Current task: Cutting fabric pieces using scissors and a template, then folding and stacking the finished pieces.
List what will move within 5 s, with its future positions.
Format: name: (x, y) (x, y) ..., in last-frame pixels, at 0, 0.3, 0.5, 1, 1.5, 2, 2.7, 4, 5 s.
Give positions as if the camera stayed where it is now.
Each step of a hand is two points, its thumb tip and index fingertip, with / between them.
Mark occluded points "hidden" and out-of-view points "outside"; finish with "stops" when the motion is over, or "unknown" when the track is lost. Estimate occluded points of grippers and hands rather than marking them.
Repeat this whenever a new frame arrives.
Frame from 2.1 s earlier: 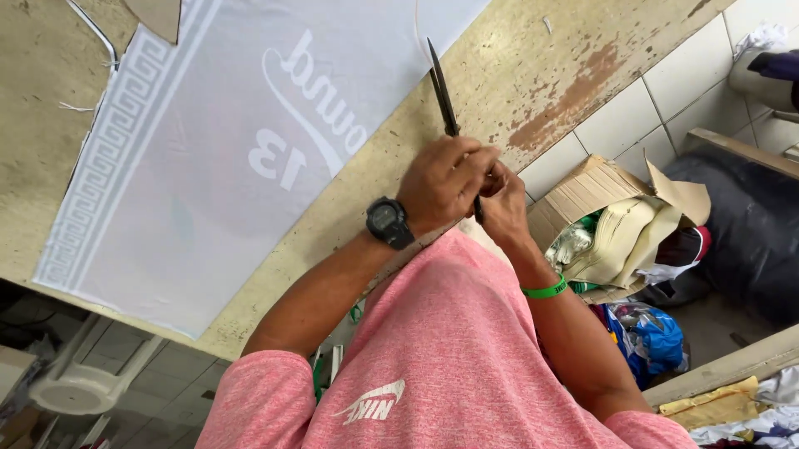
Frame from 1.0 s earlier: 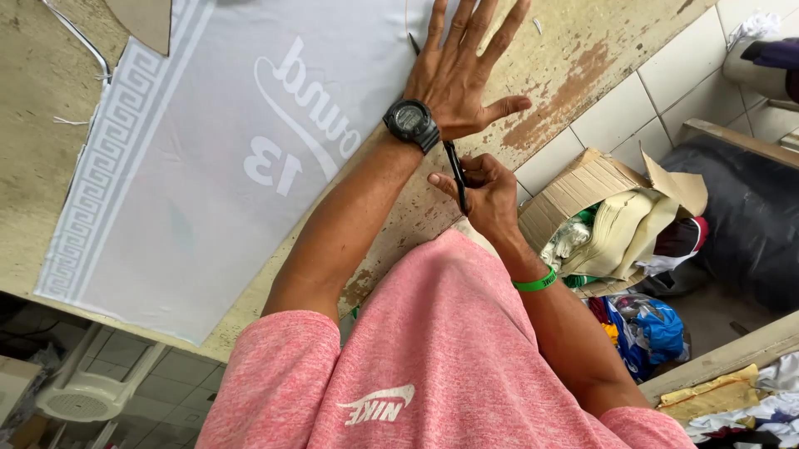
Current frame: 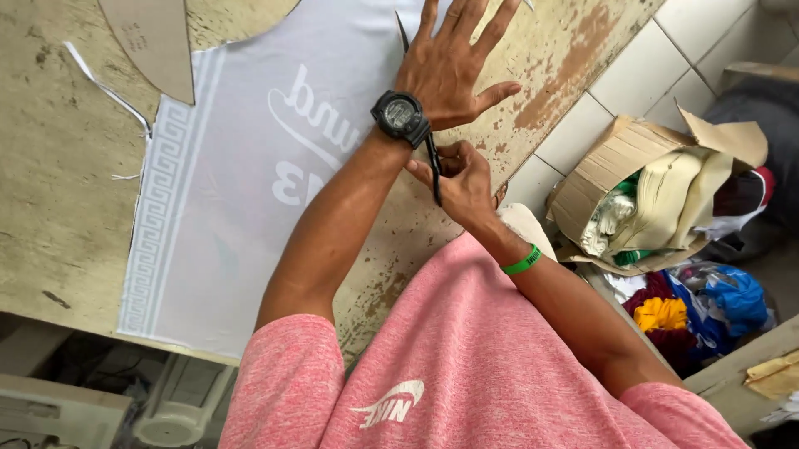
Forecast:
black tailor scissors: (429, 143) (420, 137) (417, 142) (400, 136) (398, 126) (492, 176) outside outside outside
left hand: (526, 85)/outside (518, 86)/(516, 3) (517, 91)/(514, 6) (509, 96)/(519, 16) (504, 90)/(510, 8) (331, 40)/(319, 16) outside outside outside
right hand: (412, 162)/(436, 157) (398, 149)/(424, 146) (396, 150)/(422, 153) (378, 136)/(406, 141) (378, 137)/(406, 145) (523, 201)/(529, 224) outside outside outside

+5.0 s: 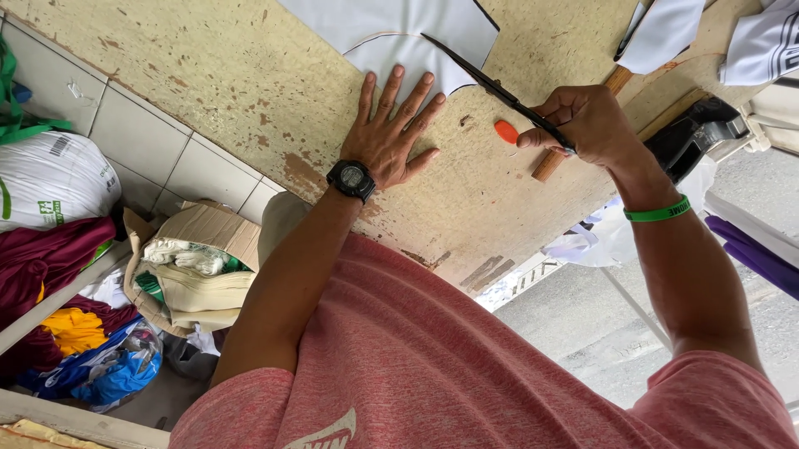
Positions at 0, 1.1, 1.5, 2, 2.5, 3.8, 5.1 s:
black tailor scissors: (509, 102) (486, 69) (471, 60) (478, 60) (513, 98) (423, 212) hidden
red jersey front panel with lettering and white reverse: (387, 17) (387, 17) (387, 17) (387, 17) (387, 17) outside outside
white neckline fabric offcut: (402, 60) (402, 60) (402, 60) (402, 60) (398, 96) hidden (665, 35)
left hand: (441, 152)/(442, 93) (441, 151)/(446, 95) (441, 151)/(446, 93) (440, 151)/(445, 94) (433, 148)/(430, 95) outside outside
right hand: (522, 143)/(537, 130) (516, 110)/(518, 87) (504, 100)/(507, 79) (512, 101)/(516, 74) (564, 137)/(556, 109) (424, 248)/(425, 234) outside

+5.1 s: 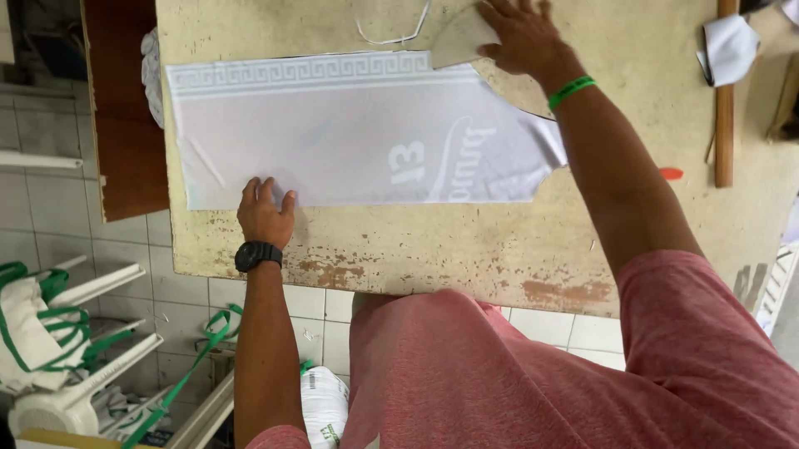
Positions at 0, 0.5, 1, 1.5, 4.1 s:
red jersey front panel with lettering and white reverse: (343, 135) (348, 135) (381, 137) (346, 184) (293, 127)
curved cardboard template: (459, 40) (635, 65) (655, 77) stops
left hand: (291, 191)/(271, 178) (219, 127)/(206, 107) (207, 110)/(208, 109) (337, 239)/(320, 239) (117, 176)/(130, 178)
right hand: (482, 44)/outside (581, 100)/(605, 87) (415, 270)/(428, 259) (312, 265)/(339, 242) (472, 146)/(477, 156)

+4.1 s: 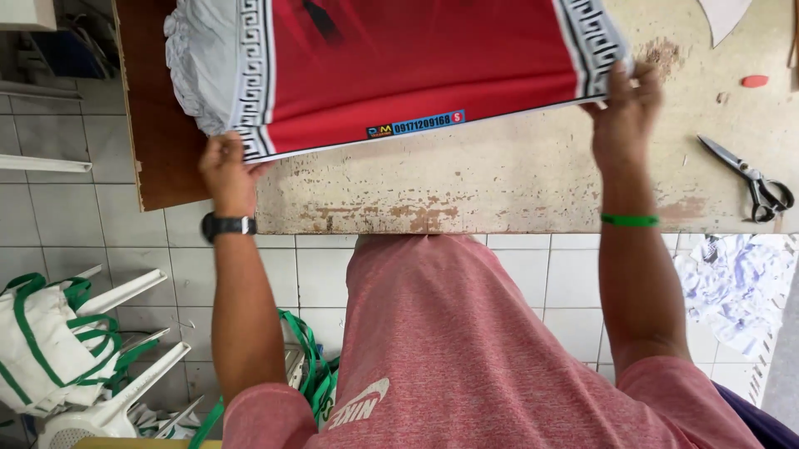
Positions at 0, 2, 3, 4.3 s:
red jersey front panel with lettering and white reverse: (418, 69) (379, 88) stops
red jersey back panel with large number and white reverse: hidden (706, 1) (660, 128) (688, 129)
left hand: (233, 135)/(241, 138) (505, 146)/(500, 136) (593, 187)/(592, 170) (696, 119)/(682, 114)
right hand: (619, 62)/(621, 74) outside (684, 176)/(693, 162) (759, 74)/(768, 68)

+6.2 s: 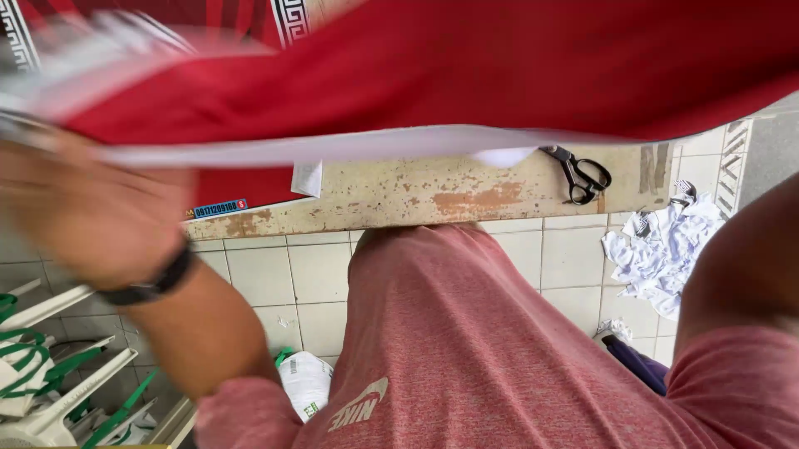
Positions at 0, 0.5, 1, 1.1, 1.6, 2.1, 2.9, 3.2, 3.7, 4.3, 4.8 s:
red jersey front panel with lettering and white reverse: (237, 181) (237, 181) (237, 181) (237, 181) (237, 181) (237, 181) (165, 145) (138, 139) (165, 135) (167, 77) (167, 77)
red jersey back panel with large number and white reverse: (437, 81) (402, 46) (370, 14) (363, 8) (420, 63) (426, 83) (416, 110) (416, 110) (416, 110) (416, 110) (406, 76)

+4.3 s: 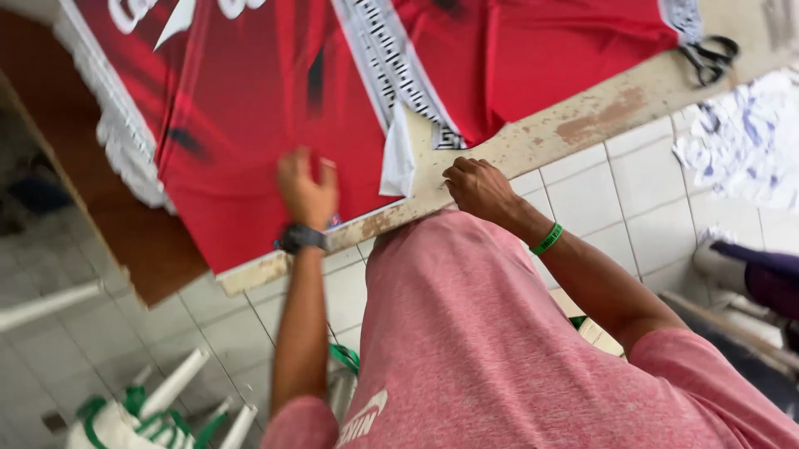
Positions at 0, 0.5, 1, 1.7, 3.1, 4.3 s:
black tailor scissors: (708, 59) (708, 59) (741, 39) outside (759, 9) (759, 9)
red jersey front panel with lettering and white reverse: (256, 112) (256, 112) (256, 112) (256, 112) (300, 185) (285, 168)
red jersey back panel with large number and white reverse: (531, 50) (507, 7) outside (533, 14) (548, 5) (548, 5)
left hand: (316, 162)/(299, 150) (486, 153)/(489, 120) (502, 137)/(496, 95) (501, 133)/(495, 116) (421, 183)/(413, 175) (378, 199)/(336, 206)
right hand: (447, 179)/(448, 175) (676, 63)/(692, 27) (701, 62)/(722, 40) outside (508, 117)/(501, 102) (391, 142)/(401, 144)

